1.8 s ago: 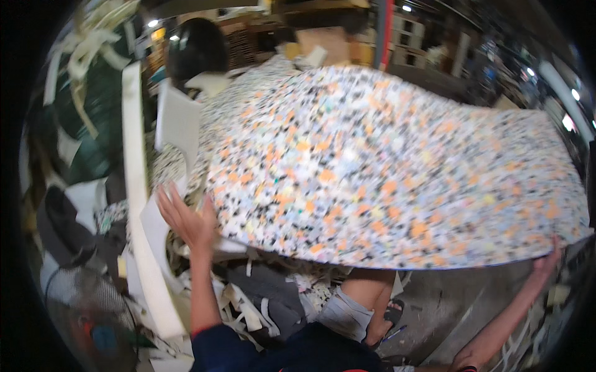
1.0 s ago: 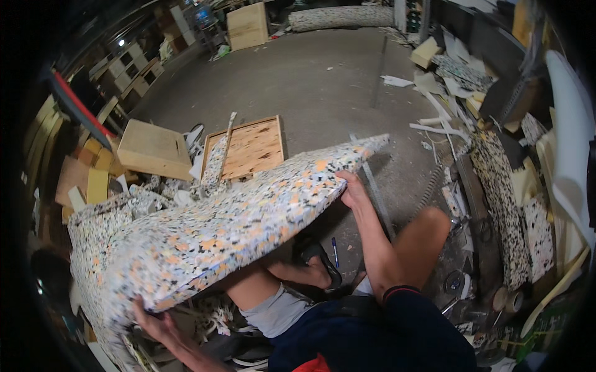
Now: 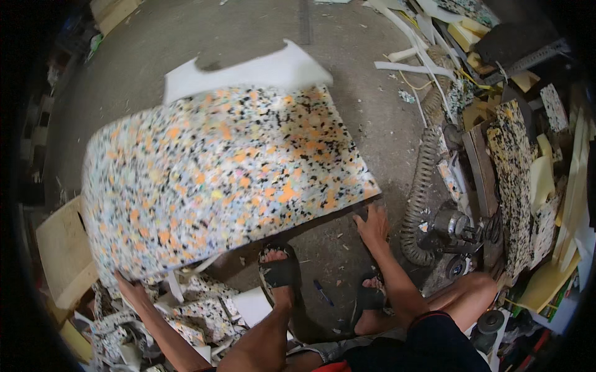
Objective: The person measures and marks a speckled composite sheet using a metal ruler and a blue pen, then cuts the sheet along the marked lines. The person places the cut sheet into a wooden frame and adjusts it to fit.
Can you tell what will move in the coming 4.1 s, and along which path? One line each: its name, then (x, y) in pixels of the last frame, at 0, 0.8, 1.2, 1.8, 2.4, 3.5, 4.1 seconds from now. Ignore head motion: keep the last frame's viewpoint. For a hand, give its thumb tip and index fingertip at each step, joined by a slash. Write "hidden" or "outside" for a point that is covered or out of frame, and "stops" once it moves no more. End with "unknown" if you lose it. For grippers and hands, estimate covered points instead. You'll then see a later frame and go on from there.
speckled foam sheet: (223, 172) (231, 170) (232, 160) (235, 163) stops
long metal ruler: hidden (380, 156) (366, 132) (345, 153) (346, 160) (356, 159) (347, 156)
curved white foam offcut: (256, 73) (298, 7) stops
left hand: (116, 265)/(122, 266) (282, 215)/(291, 187) (297, 160)/(294, 139) (318, 89)/(306, 67) (320, 88)/(310, 68) (323, 81)/(315, 60) (318, 83)/(307, 62)
right hand: (357, 218)/(369, 206) (402, 210)/(407, 215) (383, 202)/(391, 204) (366, 207)/(374, 208) (369, 214)/(377, 214) (376, 193)/(381, 194) (371, 204)/(378, 206)

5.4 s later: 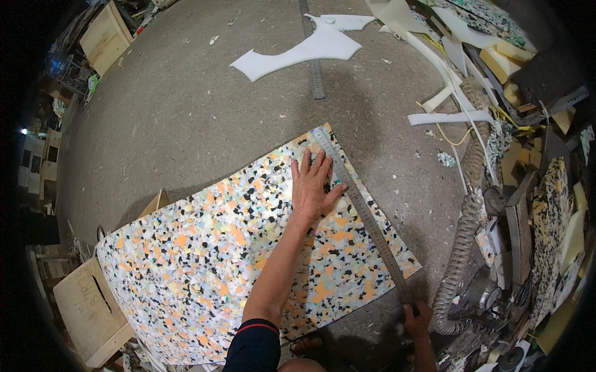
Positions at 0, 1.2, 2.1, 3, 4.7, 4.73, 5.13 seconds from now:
long metal ruler: (377, 237) (381, 244) (383, 244) (373, 246) (394, 257) stops
left hand: (345, 186)/(328, 158) (353, 169)/(337, 140) (358, 169)/(342, 140) (346, 182)/(331, 155) (361, 185)/(350, 158) (361, 184)/(350, 159) (366, 189)/(363, 180)
right hand: (406, 308)/(412, 308) (416, 285)/(417, 284) (417, 282)/(417, 282) (401, 290)/(402, 292) (358, 360)/(364, 355) (357, 360)/(362, 355) (361, 355)/(365, 347)

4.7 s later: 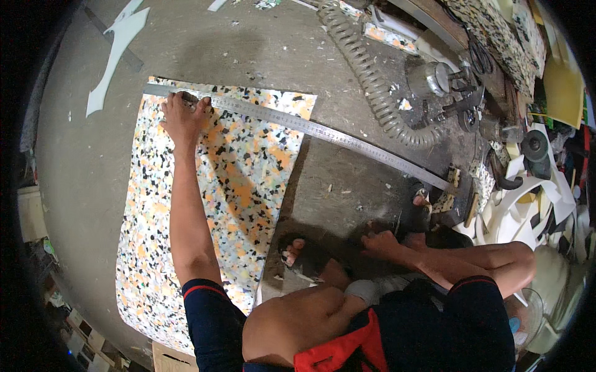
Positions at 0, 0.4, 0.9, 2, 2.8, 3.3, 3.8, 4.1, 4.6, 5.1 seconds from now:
long metal ruler: (303, 126) (298, 123) (262, 122) stops
blue pen: hidden hidden (225, 101) (165, 101) (164, 105) outside (148, 96) (146, 94) (168, 98) (279, 117)
blue pen cap: hidden hidden (257, 124) (190, 113) (191, 117) (197, 114) (196, 116) (196, 117) (194, 114) (198, 104)
left hand: (203, 101)/(181, 94) (202, 101)/(194, 98) (197, 112)/(190, 109) (199, 118)/(194, 119) (197, 116)/(193, 119) (194, 119)/(193, 118) (198, 118)/(194, 122) (198, 118)/(193, 122) (197, 113)/(191, 117) (200, 104)/(195, 107)
right hand: (369, 247)/(370, 238) (366, 240)/(363, 229) (246, 98)/(250, 102) (180, 96)/(190, 99) (174, 102)/(184, 104) (177, 20)/(183, 24) (152, 96)/(154, 91) (153, 94)/(154, 90) (186, 96)/(185, 93) (317, 129)/(308, 120)

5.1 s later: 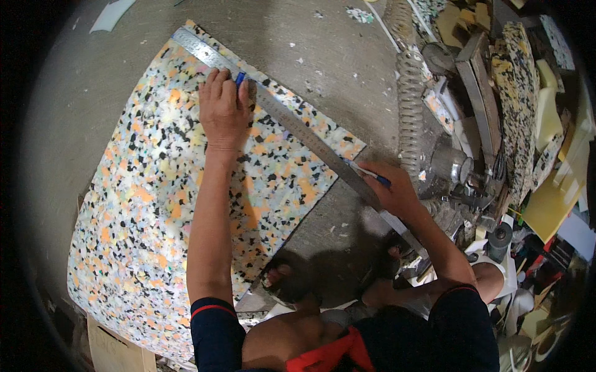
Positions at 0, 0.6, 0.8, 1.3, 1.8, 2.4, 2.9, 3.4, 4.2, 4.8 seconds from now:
speckled foam sheet: (186, 186) (186, 186) (186, 186) (186, 186) (186, 186) (186, 186) (186, 186) (186, 186) (109, 279) (175, 217)
long metal ruler: (317, 146) (317, 146) (317, 146) (317, 146) (317, 146) (305, 139) (236, 186) (232, 186) (188, 83) (283, 133)
blue pen: (371, 174) (296, 105) (211, 50) (175, 14) (236, 34) (388, 211) (348, 277) (313, 272) (373, 319) (366, 252)
blue pen cap: (240, 79) (235, 86) (230, 93) (230, 92) (238, 75) (225, 125) (260, 316) outside hidden (173, 346)
left hand: (244, 82)/(234, 82) (236, 90)/(225, 85) (232, 96)/(222, 94) (231, 97)/(222, 96) (240, 78)/(232, 76) (229, 136)/(222, 121) (263, 309)/(269, 302) (220, 368)/(225, 357) unknown
right hand: (366, 177)/(361, 163) (293, 115)/(303, 117) (207, 56)/(225, 54) (166, 22)/(176, 24) (226, 40)/(222, 34) (387, 215)/(392, 198) (344, 278)/(347, 258) (310, 280)/(314, 254) (341, 326)/(371, 313) (361, 254)/(378, 241)

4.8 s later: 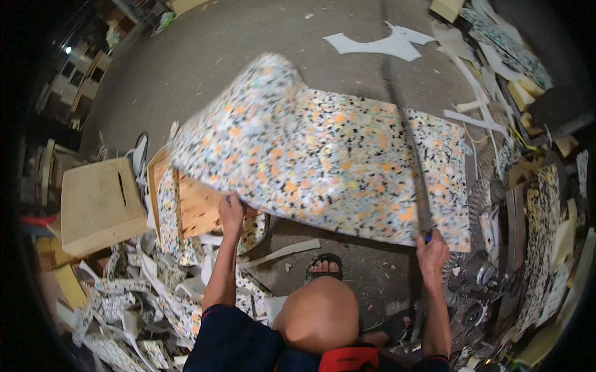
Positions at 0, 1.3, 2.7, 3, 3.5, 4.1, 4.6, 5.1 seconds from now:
speckled foam sheet: (321, 158) (365, 154) (364, 140) stops
long metal ruler: (416, 167) (328, 16) (378, 183) (375, 184) (373, 185) (346, 193) (330, 198) (327, 199)
blue pen: (427, 239) (425, 225) (463, 212) (459, 211) (458, 213) (466, 223) (395, 187) (373, 186)
blue pen cap: (228, 199) (342, 19) (329, 157) (330, 159) (327, 160) (320, 171) (319, 177) (319, 179)
left hand: (238, 188)/(243, 202) (361, 23)/(356, 36) (338, 163)/(325, 161) (339, 167)/(328, 164) (337, 167)/(323, 166) (328, 178)/(311, 174) (327, 184)/(312, 182) (326, 185)/(313, 183)
right hand: (425, 236)/(437, 236) (428, 206)/(425, 212) (461, 209)/(470, 205) (456, 208)/(465, 204) (455, 209)/(464, 204) (461, 215)/(464, 210) (385, 187)/(384, 190) (361, 187)/(361, 186)

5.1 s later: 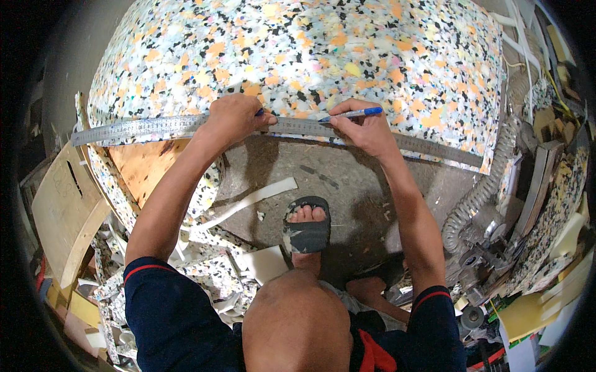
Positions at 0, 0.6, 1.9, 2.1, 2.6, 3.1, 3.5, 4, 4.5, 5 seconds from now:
long metal ruler: (284, 126) (286, 126) (282, 126) (298, 121) outside outside outside outside outside outside
blue pen: (354, 114) (353, 116) (357, 107) (419, 121) (456, 7) (450, 2) (452, 1) outside outside outside
blue pen cap: (260, 113) (259, 114) (257, 113) (245, 109) outside outside outside outside outside outside
left hand: (273, 121)/(252, 119) (273, 124)/(250, 122) (272, 120)/(249, 121) (260, 111)/(234, 115) outside outside outside outside outside outside
right hand: (332, 119)/(332, 116) (334, 119)/(334, 118) (340, 110)/(338, 110) (395, 97)/(395, 85) (451, 4)/outside outside outside outside outside outside

